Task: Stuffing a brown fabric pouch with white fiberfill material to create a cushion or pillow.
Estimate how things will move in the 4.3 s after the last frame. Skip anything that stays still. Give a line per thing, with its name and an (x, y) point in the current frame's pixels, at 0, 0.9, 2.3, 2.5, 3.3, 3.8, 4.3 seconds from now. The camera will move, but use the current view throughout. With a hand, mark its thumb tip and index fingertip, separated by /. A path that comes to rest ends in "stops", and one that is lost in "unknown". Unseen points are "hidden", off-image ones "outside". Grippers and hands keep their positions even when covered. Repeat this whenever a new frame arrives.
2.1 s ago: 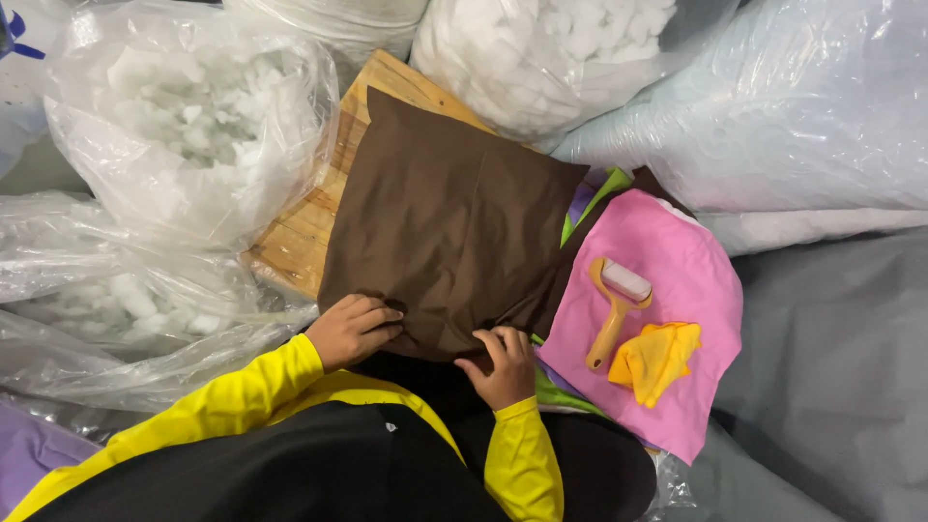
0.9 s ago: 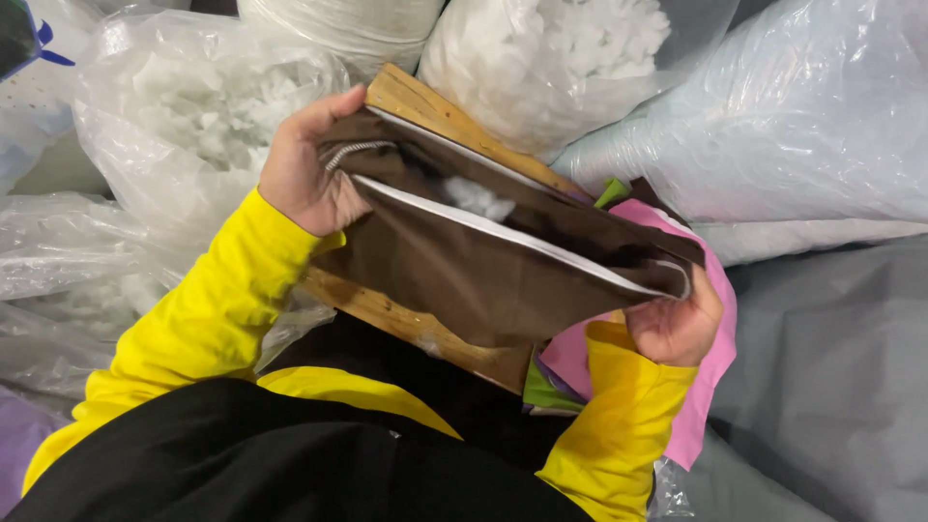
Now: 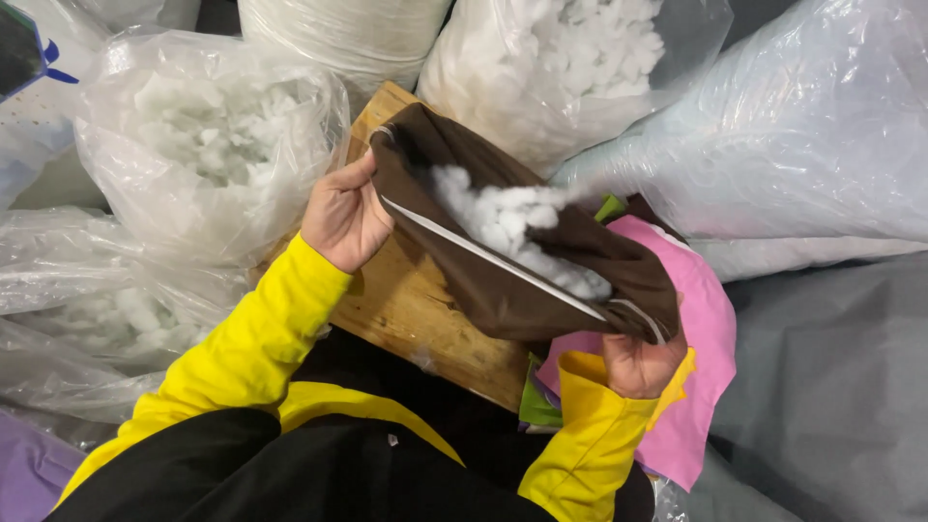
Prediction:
brown fabric pouch: (515, 239) (492, 263) (483, 255) (475, 261) (467, 259) (466, 266) (458, 257)
left hand: (366, 151)/(393, 136) (409, 199)/(420, 195) (457, 234)/(449, 223) (484, 253)/(475, 231) (447, 249)/(467, 229) (455, 299)/(457, 256) (470, 289)/(463, 280)
right hand: (683, 305)/(654, 281) (590, 275)/(584, 262) (617, 295)/(610, 280) (594, 292)/(595, 278) (463, 284)/(459, 262) (465, 314)/(462, 296) (486, 262)/(493, 243)

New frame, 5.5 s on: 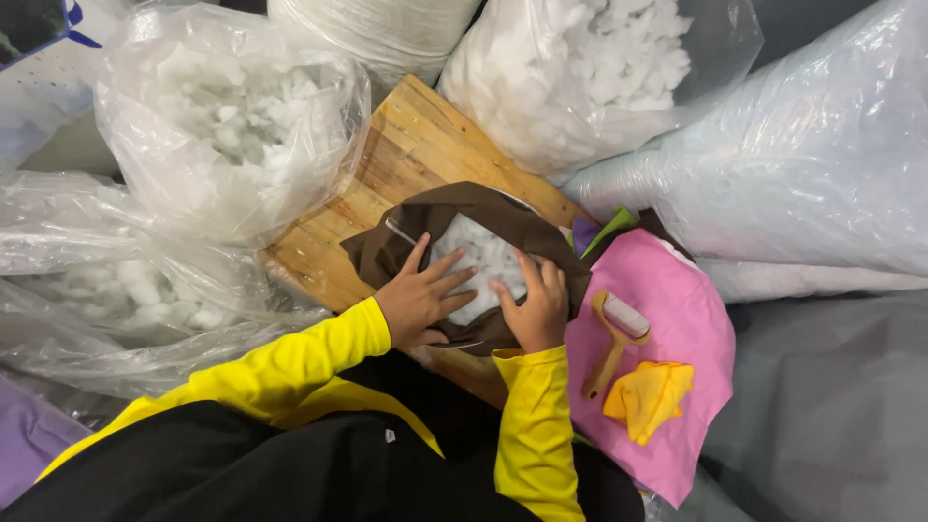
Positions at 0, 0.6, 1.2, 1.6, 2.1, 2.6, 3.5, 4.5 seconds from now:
brown fabric pouch: (471, 267) (474, 252) (461, 243) stops
large clump of white fiberfill: hidden hidden hidden hidden hidden hidden (273, 71) (445, 222)
left hand: (442, 339)/(473, 291) (403, 233)/(431, 206) (203, 287)/(201, 282) (102, 212)/(106, 196) (213, 232)/(199, 198) (210, 235)/(174, 160) (320, 190)/(145, 1) (445, 209)/(441, 188)
right hand: (489, 282)/(515, 254) (521, 308)/(531, 331) (305, 333)/(308, 320) (216, 288)/(201, 278) (192, 190)/(190, 121) (215, 205)/(209, 200) (307, 112)/(328, 87) (481, 262)/(509, 232)

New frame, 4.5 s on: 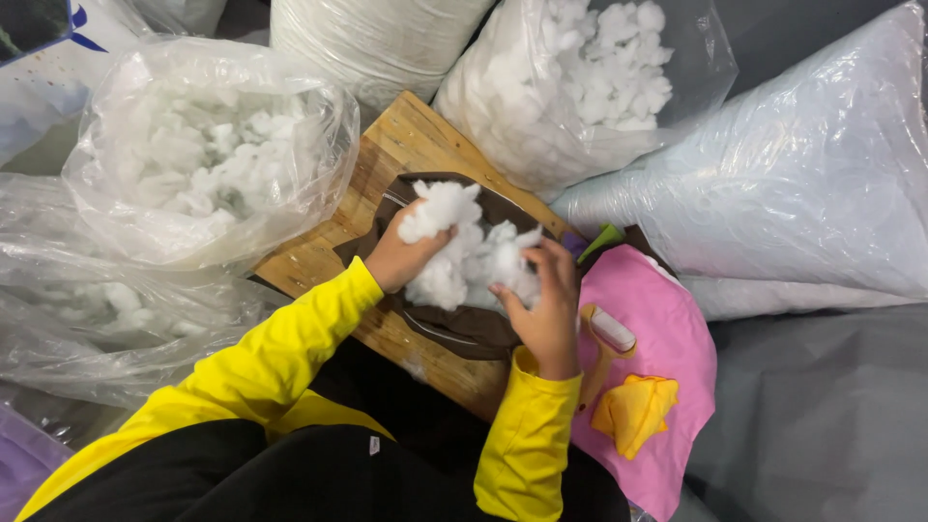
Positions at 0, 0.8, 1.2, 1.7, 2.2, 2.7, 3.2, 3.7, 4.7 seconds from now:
large clump of white fiberfill: (457, 244) (466, 243) (447, 236) (500, 203) (470, 193) (430, 219) (470, 225) (472, 218) (492, 243)
left hand: (457, 231)/(453, 211) (467, 233)/(461, 215) (453, 232)/(450, 222) (507, 197)/(515, 179) (475, 183)/(480, 175) (440, 216)/(434, 199) (479, 224)/(478, 211) (451, 214)/(464, 180) (458, 282)/(478, 259)
right hand: (492, 283)/(520, 256) (535, 290)/(523, 260) (510, 269)/(509, 250) (510, 243)/(511, 245) (456, 299)/(461, 259) (431, 303)/(437, 291) (470, 298)/(510, 247) (522, 262)/(532, 237) (485, 304)/(489, 291)

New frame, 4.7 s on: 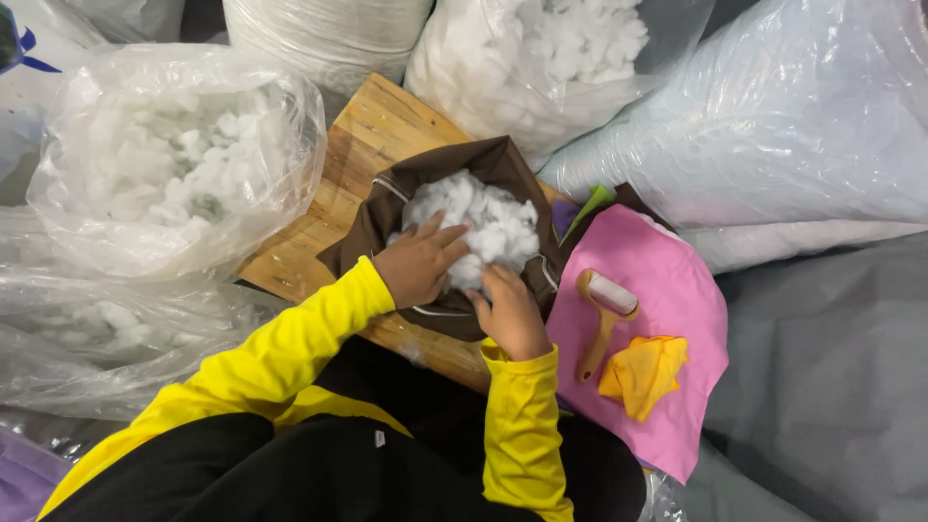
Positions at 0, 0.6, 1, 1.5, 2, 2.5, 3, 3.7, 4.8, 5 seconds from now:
brown fabric pouch: (452, 244) (475, 233) (486, 257) (472, 253) (464, 243) (471, 226) (469, 236) (482, 241) (478, 266) (482, 267)
left hand: (440, 272)/(459, 247) (390, 200)/(418, 188) (391, 257)/(422, 185) (413, 272)/(415, 187) (445, 227)/(459, 212) (455, 280)/(456, 263) (403, 281)/(411, 269) (390, 281)/(386, 254) (388, 287)/(385, 265) (400, 311)/(388, 287)
right hand: (469, 292)/(472, 279) (576, 257)/(584, 241) (594, 319)/(603, 291) (467, 268)/(464, 232) (480, 272)/(483, 252) (514, 261)/(516, 247) (500, 244)/(500, 230) (456, 260)/(471, 227) (469, 278)/(475, 239) (468, 281)/(471, 233)

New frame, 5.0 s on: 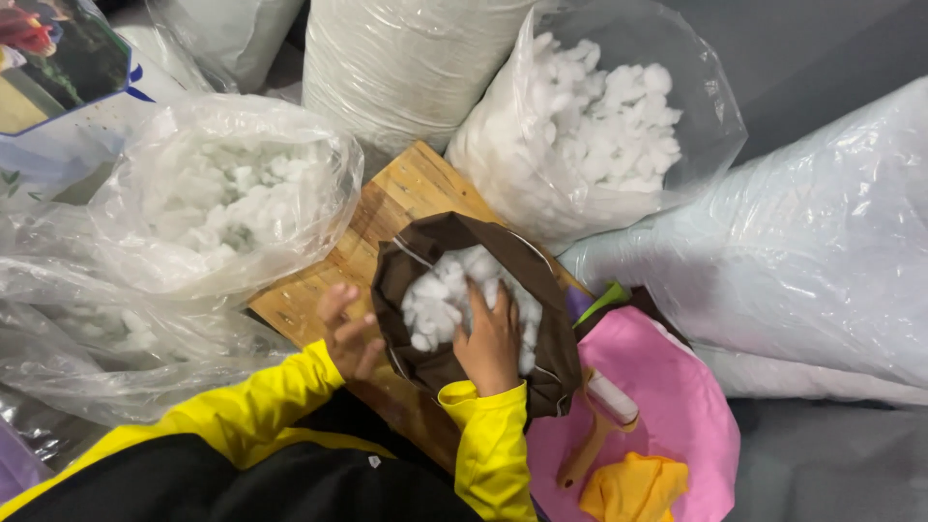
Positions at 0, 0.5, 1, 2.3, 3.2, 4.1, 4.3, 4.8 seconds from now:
brown fabric pouch: (476, 316) (476, 289) (469, 294) (481, 279) (481, 279) (496, 277) (505, 274) (501, 272)
small clump of white fiberfill: hidden hidden hidden (290, 183) (524, 287) (512, 274) hidden hidden
left hand: (383, 343)/(375, 318) (443, 253)/(460, 242) (353, 308)/(361, 273) (270, 267)/(239, 207) (505, 259)/(511, 258) (495, 300)/(521, 258) (471, 255)/(480, 247) (492, 299)/(517, 272)
right hand: (457, 326)/(469, 281) (488, 320)/(516, 281) (500, 319)/(505, 303) (267, 194)/(280, 175) (536, 301)/(549, 288) (495, 294)/(504, 285) (528, 297)/(531, 294) (514, 303)/(510, 291)

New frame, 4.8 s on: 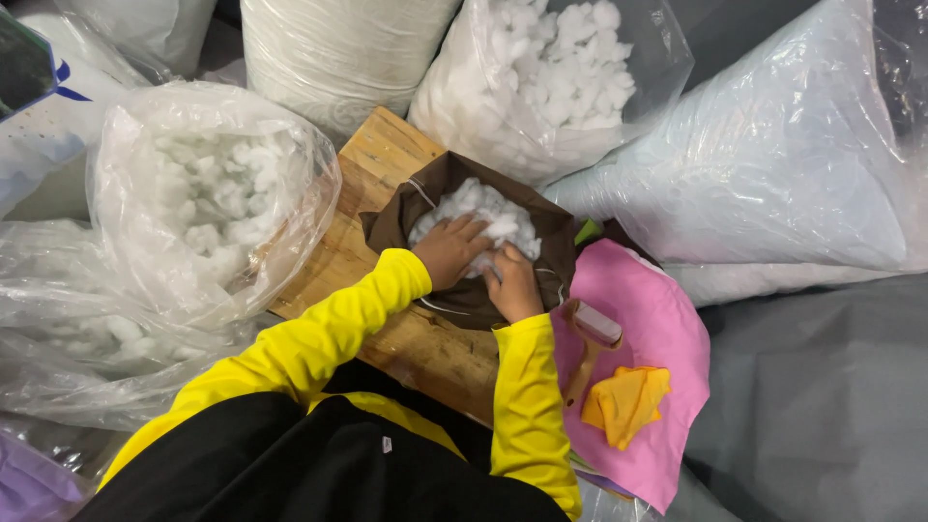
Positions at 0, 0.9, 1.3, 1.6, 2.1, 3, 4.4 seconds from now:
brown fabric pouch: (471, 241) (454, 300) (454, 300) (454, 300) (443, 302) (450, 307) (474, 275)
small tuft of white fiberfill: hidden (518, 352) (517, 363) (529, 322) hidden hidden hidden
left hand: (467, 268)/(487, 239) (443, 335)/(436, 328) (455, 365)/(455, 353) (464, 303)/(472, 292) (431, 364)/(450, 315) (468, 333)/(471, 285) (396, 255)/(415, 207)
right hand: (488, 269)/(482, 258) (525, 372)/(528, 348) (502, 366)/(506, 353) (505, 312)/(517, 305) (452, 345)/(470, 323) (487, 313)/(494, 291) (580, 301)/(581, 286)

